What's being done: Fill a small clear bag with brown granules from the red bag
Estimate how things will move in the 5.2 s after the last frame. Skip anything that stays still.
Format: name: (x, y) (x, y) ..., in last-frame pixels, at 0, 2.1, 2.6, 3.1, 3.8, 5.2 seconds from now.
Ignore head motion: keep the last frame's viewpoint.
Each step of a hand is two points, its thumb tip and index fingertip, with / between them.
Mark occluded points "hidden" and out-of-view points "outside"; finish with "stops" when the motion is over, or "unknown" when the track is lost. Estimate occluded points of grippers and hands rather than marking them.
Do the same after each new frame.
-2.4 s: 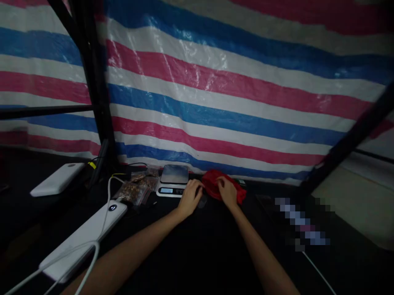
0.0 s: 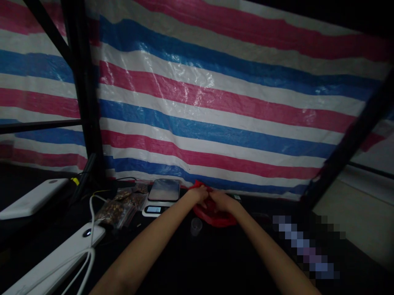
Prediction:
small clear zip bag: hidden hidden hidden hidden (142, 190) (219, 199)
right hand: (218, 214)/(208, 197) (231, 215)/(215, 199) (211, 202)/(205, 194) (197, 202)/(190, 194) (201, 205)/(196, 200) (220, 198)/(217, 198)

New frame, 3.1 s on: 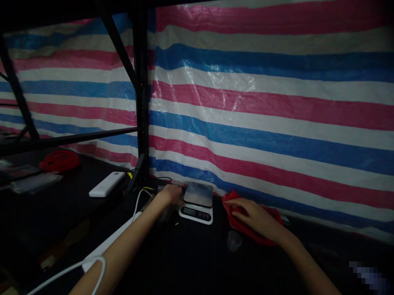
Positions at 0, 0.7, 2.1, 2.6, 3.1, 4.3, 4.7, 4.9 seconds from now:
red plastic bag: (249, 221) (252, 219) (262, 227) stops
small clear zip bag: hidden (179, 190) (261, 215) (265, 222) (262, 216) (256, 213) stops
left hand: (184, 204)/(179, 196) (181, 191)/(181, 193) (262, 215)/(258, 216) (264, 212)/(257, 208) (257, 202)/(256, 205) (248, 200)/(249, 198) stops
right hand: (235, 213)/(227, 203) (240, 217)/(232, 210) (263, 214)/(259, 213) (264, 213)/(267, 219) (269, 212)/(270, 211) (265, 206)/(260, 205) (266, 206)/(262, 206) (268, 205)/(265, 205)

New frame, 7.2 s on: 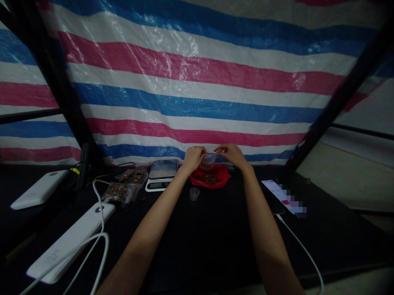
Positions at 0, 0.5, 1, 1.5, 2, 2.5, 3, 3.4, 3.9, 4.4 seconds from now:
small clear zip bag: (209, 161) (211, 159) (210, 157) (210, 155) (209, 156) (210, 156) (212, 151) (207, 171) (199, 210) (198, 209)
left hand: (206, 154)/(205, 154) (206, 153)/(206, 152) (206, 151)/(205, 151) (206, 153)/(205, 148) (203, 155)/(203, 155) (205, 154)/(205, 153) (205, 155)/(204, 155) (196, 166)/(198, 166) (188, 197)/(190, 199) (187, 197)/(190, 198)
right hand: (218, 152)/(216, 150) (220, 150)/(218, 148) (219, 151)/(219, 145) (216, 154)/(217, 154) (218, 152)/(218, 153) (216, 154)/(215, 155) (216, 158)/(216, 158) (214, 165)/(212, 165) (204, 198)/(201, 199) (205, 197)/(202, 198)

